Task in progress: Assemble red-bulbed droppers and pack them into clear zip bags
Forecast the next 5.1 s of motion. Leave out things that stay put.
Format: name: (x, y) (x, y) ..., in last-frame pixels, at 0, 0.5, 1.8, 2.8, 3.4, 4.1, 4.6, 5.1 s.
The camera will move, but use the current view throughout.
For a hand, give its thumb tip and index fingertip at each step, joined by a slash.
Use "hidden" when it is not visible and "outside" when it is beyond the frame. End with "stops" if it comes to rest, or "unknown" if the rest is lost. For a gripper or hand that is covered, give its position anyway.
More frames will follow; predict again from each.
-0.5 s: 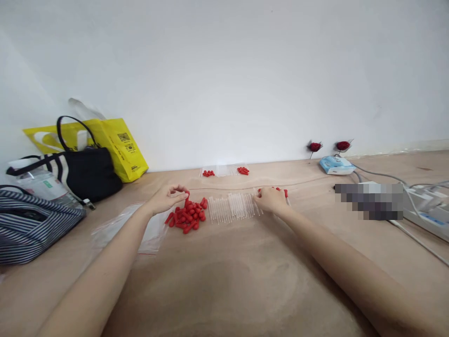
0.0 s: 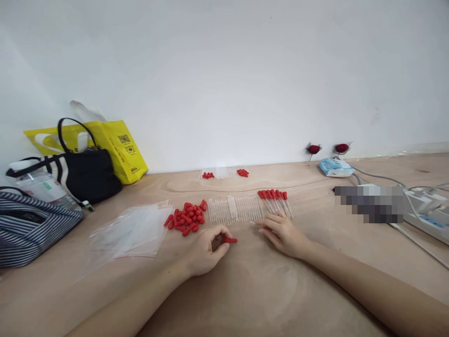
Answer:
red rubber bulb: (230, 241) (229, 238) (230, 247) (229, 245) (284, 195) hidden hidden hidden
clear glass dropper tube: (257, 224) (248, 233) (243, 245) (243, 244) (288, 205) hidden hidden hidden
left hand: (227, 246)/(231, 244) (232, 239)/(235, 241) (235, 247)/(237, 251) (234, 247)/(236, 246) (228, 245)/(233, 237) (197, 211)/(197, 215) (207, 202)/(199, 205) (204, 195)/(198, 200)
right hand: (262, 230)/(256, 227) (254, 237)/(248, 236) (247, 243)/(244, 248) (248, 247)/(244, 246) (284, 199)/(285, 197) (262, 203)/(264, 207) (263, 205)/(263, 205) (266, 208)/(269, 214)

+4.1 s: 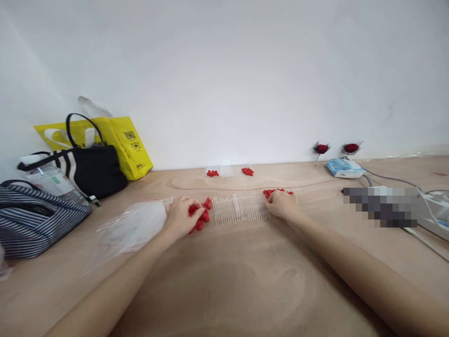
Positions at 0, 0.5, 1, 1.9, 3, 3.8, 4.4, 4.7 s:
red rubber bulb: hidden hidden (206, 191) (230, 231) (236, 244) (233, 245) (251, 206) (290, 186)
clear glass dropper tube: (268, 208) (268, 205) (269, 204) (245, 231) (247, 242) (247, 243) (264, 212) (297, 198)
left hand: (202, 208)/(201, 212) (211, 199)/(203, 202) (208, 192)/(203, 197) (234, 236)/(238, 232) (239, 244)/(240, 249) (242, 248)/(242, 249) (234, 242)/(235, 222) (231, 242)/(235, 229)
right hand: (267, 202)/(269, 206) (268, 204)/(268, 204) (271, 207)/(275, 213) (254, 237)/(248, 235) (258, 242)/(252, 247) (254, 242)/(248, 246) (269, 216)/(265, 218) (295, 195)/(294, 196)

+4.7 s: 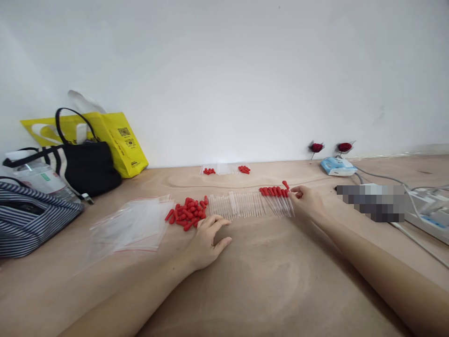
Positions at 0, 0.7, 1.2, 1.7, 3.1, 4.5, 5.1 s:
red rubber bulb: (286, 184) (290, 194) hidden hidden hidden hidden hidden
red rubber bulb: hidden hidden (204, 201) (205, 198) (228, 226) (230, 242) (229, 241)
clear glass dropper tube: hidden hidden (262, 205) (261, 204) (241, 225) (244, 240) (243, 240)
left hand: (227, 238)/(232, 226) (227, 238)/(230, 233) (207, 195)/(200, 199) (210, 189)/(206, 193) (230, 229)/(234, 226) (238, 245)/(238, 244) (236, 242)/(240, 243)
right hand: (290, 193)/(290, 194) (286, 197)/(286, 198) (265, 200)/(265, 203) (264, 200)/(264, 202) (252, 233)/(245, 231) (252, 239)/(247, 244) (250, 241)/(244, 242)

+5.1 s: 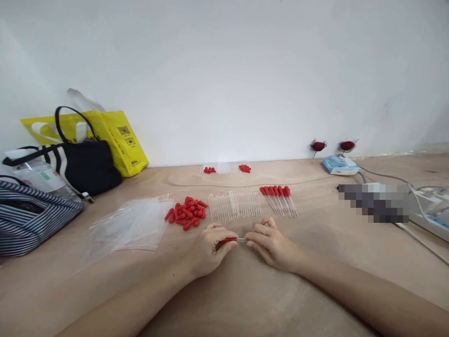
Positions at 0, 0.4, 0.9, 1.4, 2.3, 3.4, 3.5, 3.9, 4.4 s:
red rubber bulb: (229, 241) (241, 212) (286, 187) (287, 190) hidden hidden hidden hidden hidden
clear glass dropper tube: (243, 240) (255, 217) (292, 198) (292, 202) hidden hidden hidden hidden hidden
red rubber bulb: hidden hidden hidden hidden hidden (213, 186) (220, 199) (228, 226) (229, 225)
clear glass dropper tube: hidden hidden hidden hidden (259, 202) (270, 217) (267, 216) (247, 216) (241, 224)
left hand: (236, 241)/(240, 243) (226, 232)/(226, 214) (225, 233)/(228, 227) (226, 234)/(228, 231) unknown
right hand: (251, 241)/(245, 242) (263, 220)/(258, 222) (289, 195)/(288, 194) (285, 196)/(285, 196) (259, 197)/(263, 200) (275, 226)/(278, 229) (273, 223)/(275, 226) (253, 221)/(246, 219) (249, 232)/(243, 230)

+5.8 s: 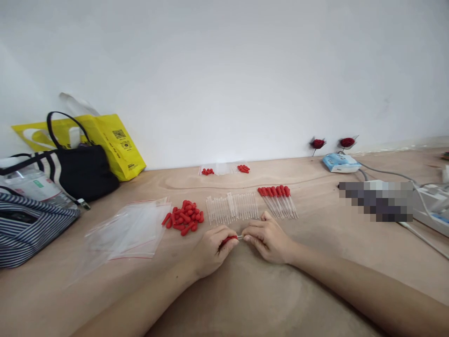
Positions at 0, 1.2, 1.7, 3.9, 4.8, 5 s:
red rubber bulb: (230, 239) (244, 200) (268, 190) hidden hidden hidden
clear glass dropper tube: (242, 237) (256, 209) (274, 201) hidden hidden hidden
red rubber bulb: hidden hidden hidden (177, 204) (226, 244) (230, 242)
clear glass dropper tube: hidden hidden hidden (260, 210) (254, 225) (249, 228)
left hand: (237, 242)/(238, 246) (226, 230)/(224, 213) (228, 235)/(231, 226) (182, 197)/(175, 203) (219, 250)/(228, 239) (231, 245)/(233, 242)
right hand: (246, 237)/(243, 242) (264, 215)/(261, 216) (272, 201)/(272, 197) (262, 215)/(266, 220) (261, 230)/(255, 229) (257, 232)/(252, 232)

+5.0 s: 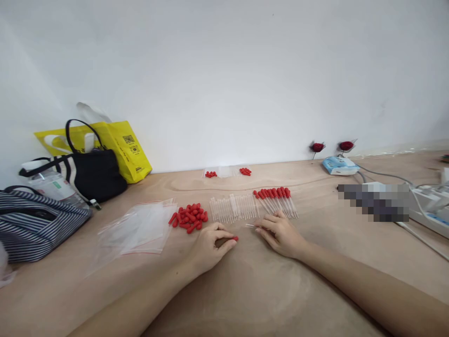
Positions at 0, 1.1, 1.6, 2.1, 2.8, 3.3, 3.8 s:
red rubber bulb: (234, 239) (232, 239) (234, 244) (233, 237) (262, 193) stops
clear glass dropper tube: (252, 226) (243, 239) (243, 243) (241, 238) (268, 203) (265, 204) hidden
left hand: (235, 241)/(236, 239) (234, 240)/(238, 245) (237, 245)/(240, 252) (234, 239)/(241, 243) (226, 233)/(229, 226) (228, 236)/(231, 233) (225, 234)/(228, 234)
right hand: (259, 230)/(254, 230) (251, 238)/(247, 241) (248, 242)/(246, 248) (248, 242)/(244, 243) (268, 200)/(268, 200) (264, 200)/(267, 201) (259, 201)/(262, 205)

